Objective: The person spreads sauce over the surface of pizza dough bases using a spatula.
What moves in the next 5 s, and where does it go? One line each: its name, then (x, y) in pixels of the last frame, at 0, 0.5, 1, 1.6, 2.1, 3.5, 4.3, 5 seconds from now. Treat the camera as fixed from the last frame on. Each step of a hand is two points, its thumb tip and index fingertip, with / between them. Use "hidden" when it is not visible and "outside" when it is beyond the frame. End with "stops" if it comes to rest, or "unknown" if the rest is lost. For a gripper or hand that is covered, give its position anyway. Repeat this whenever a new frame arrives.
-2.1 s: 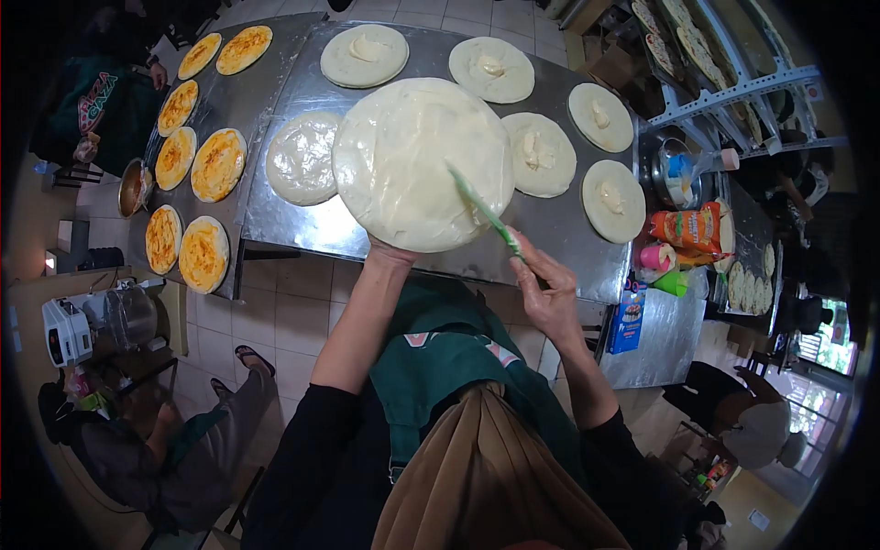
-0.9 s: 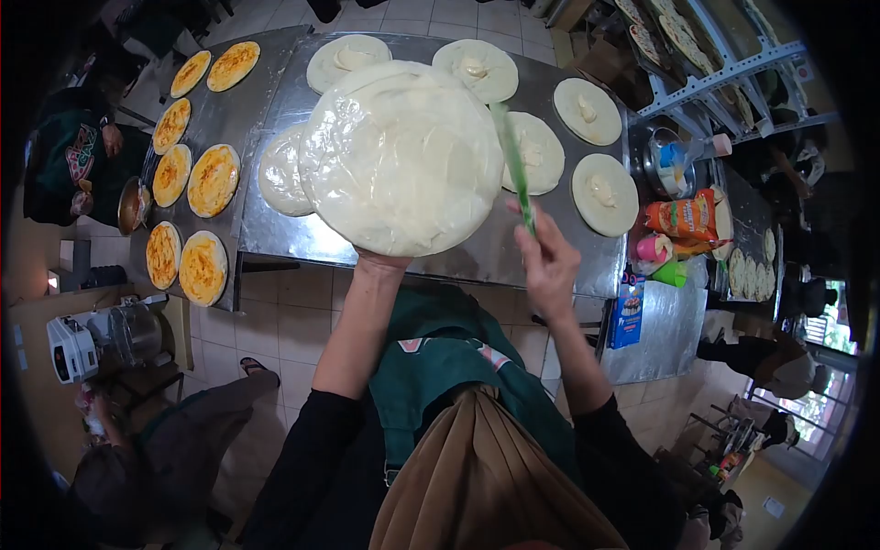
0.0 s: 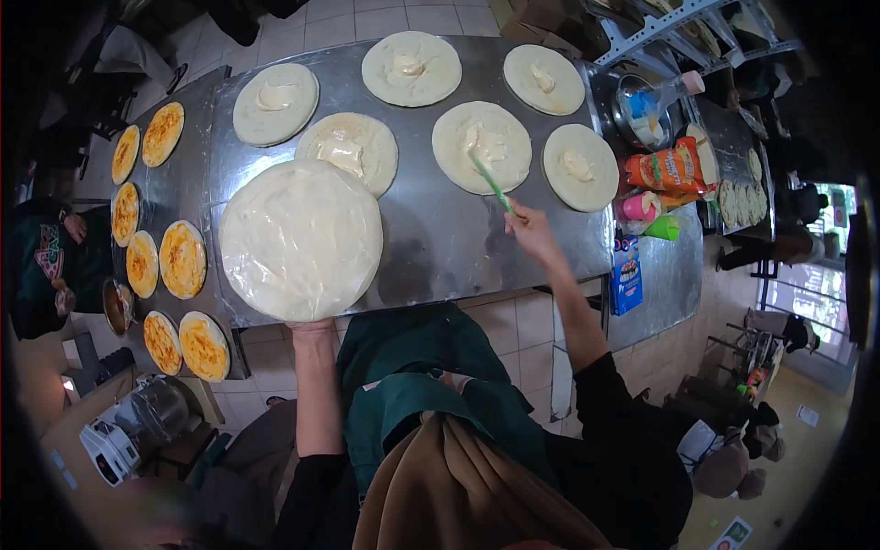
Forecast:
green spatula: (496, 190) (525, 181) (468, 198) (454, 258) (474, 250) (562, 213) (484, 322) (497, 294)
round pizza dough base: (301, 241) (340, 164) (380, 147) (379, 187) (381, 193) (412, 187) hidden hidden
left hand: (273, 285)/(287, 251) (290, 191)/(323, 163) (335, 177)/(373, 145) (336, 236)/(363, 188) (343, 247)/(369, 189) (354, 245)/(398, 190) unknown
right hand: (512, 216)/(505, 199) (532, 199)/(513, 186) (492, 232)/(478, 198) (503, 263)/(488, 250) (508, 283)/(491, 261) (557, 247)/(548, 216) (526, 335)/(506, 313) (525, 307)/(514, 273)

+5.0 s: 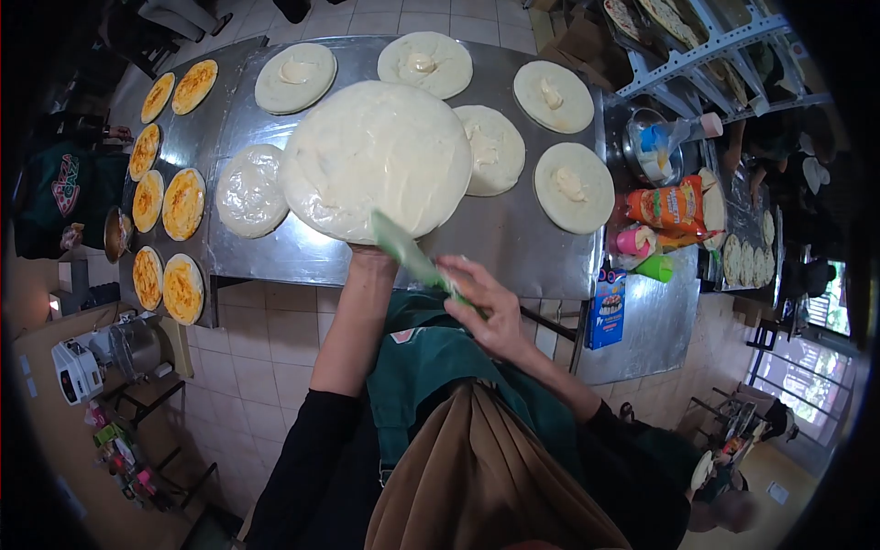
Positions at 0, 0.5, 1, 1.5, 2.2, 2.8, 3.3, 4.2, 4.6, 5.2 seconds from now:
green spatula: (432, 274) (426, 298) (470, 229) (517, 208) (516, 181) (535, 173) (525, 171) (423, 260) (484, 207) (455, 299)
round pizza dough base: hidden hidden (394, 144) (383, 145) (377, 152) (397, 153) (387, 151) hidden hidden hidden
right hand: (460, 294)/(453, 256) (476, 301)/(463, 272) (469, 266)/(466, 239) (504, 247)/(505, 214) (505, 237)/(500, 211) (521, 221)/(516, 189) (516, 217)/(508, 187) (462, 286)/(448, 256) (494, 234)/(478, 204) (492, 307)/(480, 281)

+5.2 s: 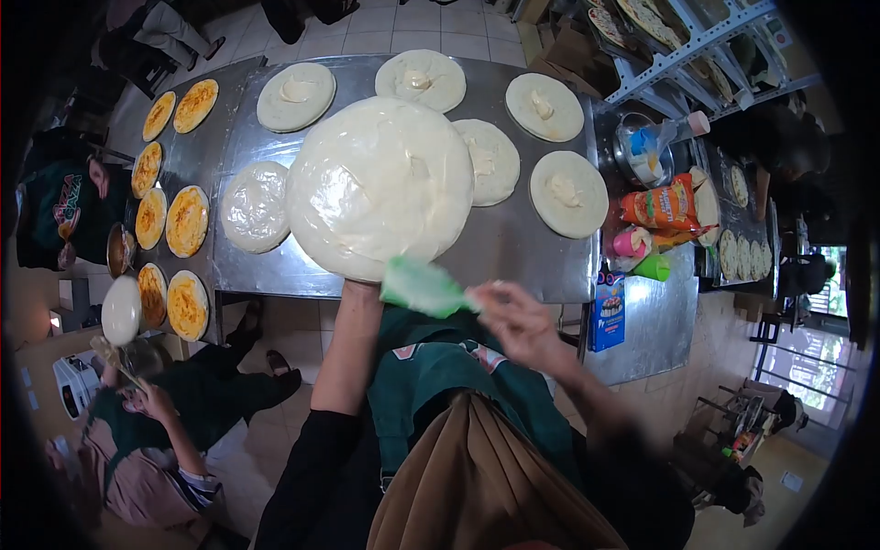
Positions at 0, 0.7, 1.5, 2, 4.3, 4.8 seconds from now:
green spatula: (461, 300) (448, 260) (445, 284) (439, 267) (442, 215) (457, 153)
right hand: (496, 306)/(483, 281) (483, 289)/(461, 262) (468, 290)/(458, 261) (465, 282)/(460, 252) (444, 238)/(422, 207) (467, 204)/(454, 177)

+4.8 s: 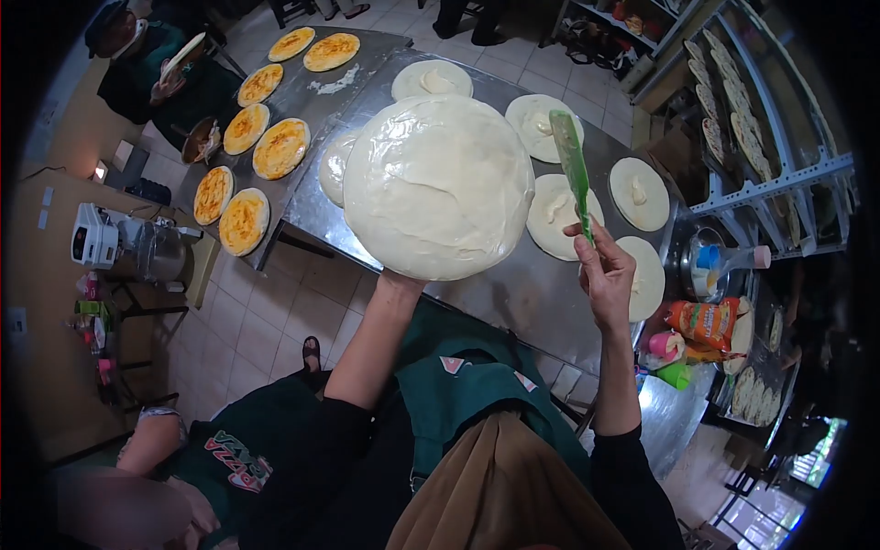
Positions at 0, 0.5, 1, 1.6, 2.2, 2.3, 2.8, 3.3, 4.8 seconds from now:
green spatula: (582, 199) (567, 159) (519, 202) (477, 295) (483, 285) (476, 298) (544, 206) (452, 245) (445, 199)
round pizza dough base: hidden hidden hidden (450, 203) (445, 198) (441, 200) (430, 193) (382, 146) (476, 245)
right hand: (574, 243)/(571, 217) (575, 195)/(575, 164) (530, 251)/(518, 219) (513, 315)/(499, 284) (520, 307)/(509, 277) (520, 311)/(510, 281) (547, 263)/(547, 235) (462, 288)/(464, 251) (489, 200)/(473, 195)

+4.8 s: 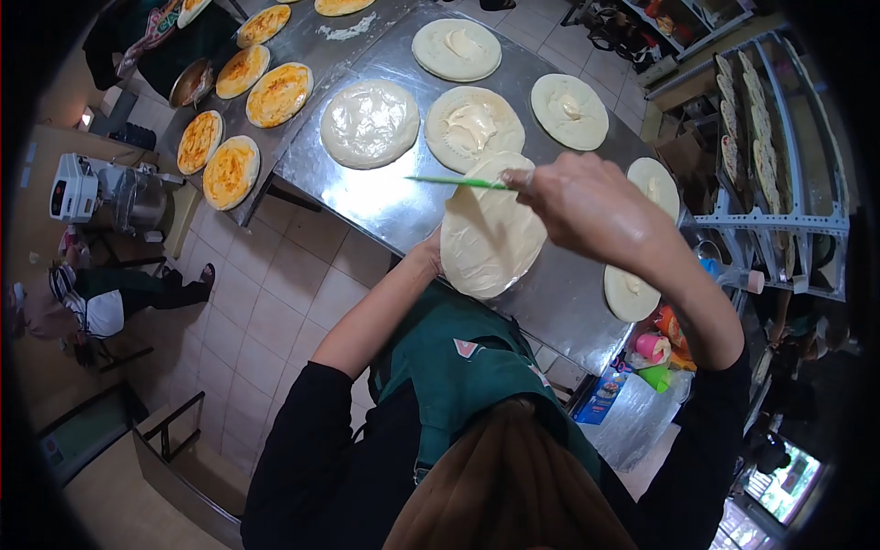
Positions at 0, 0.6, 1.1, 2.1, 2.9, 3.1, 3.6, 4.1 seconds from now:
green spatula: (488, 184) (539, 156) (589, 232) (530, 155) (460, 163) (508, 156) (418, 232) (505, 236)
round pizza dough base: (492, 227) (487, 233) (498, 249) stops
round pizza dough base: (474, 129) (474, 129) (474, 129) (474, 129) (469, 123) (468, 147) (462, 212) (459, 242)
left hand: (470, 200)/(505, 207) (475, 199)/(506, 205) (473, 218)/(491, 224) (426, 139)/(437, 143) (456, 105)/(478, 112) (438, 127)/(463, 132) (423, 193)/(453, 193) (411, 220)/(443, 214)
right hand: (541, 197)/(519, 185) (560, 182)/(536, 180) (596, 249)/(577, 241) (530, 180)/(530, 166) (476, 192)/(480, 173) (502, 196)/(505, 174) (464, 271)/(453, 228) (499, 296)/(492, 267)

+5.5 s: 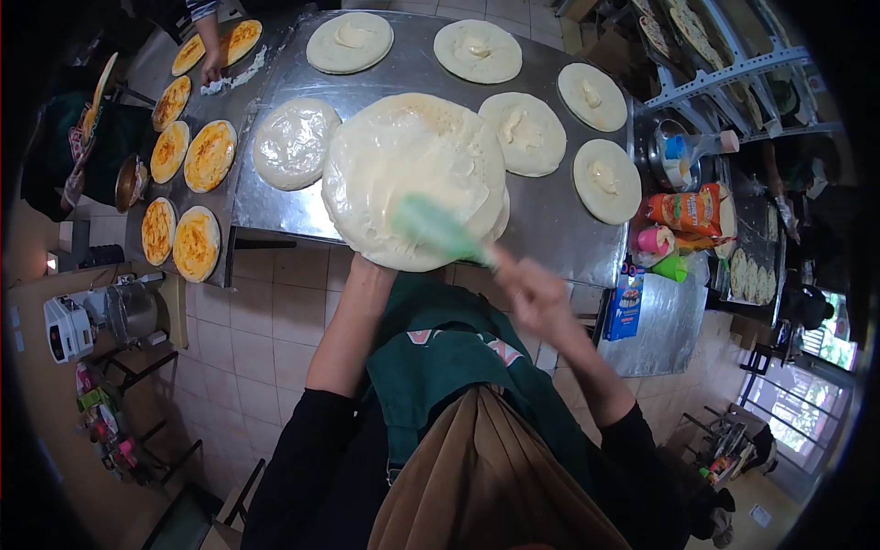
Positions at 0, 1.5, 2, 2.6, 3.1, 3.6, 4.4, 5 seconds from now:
green spatula: (474, 250) (509, 216) (464, 277) (473, 273) (475, 269) (455, 284) (436, 264) (537, 147)
round pizza dough base: (414, 181) (418, 143) (431, 141) hidden hidden hidden hidden hidden
left hand: (347, 189)/(387, 157) (358, 170)/(414, 133) (368, 173)/(424, 141) unknown
right hand: (505, 288)/(490, 260) (504, 255)/(496, 223) (505, 298)/(501, 267) (497, 286)/(497, 255) (508, 293)/(509, 263) (477, 298)/(476, 265) (469, 296)/(460, 266) (546, 167)/(544, 150)

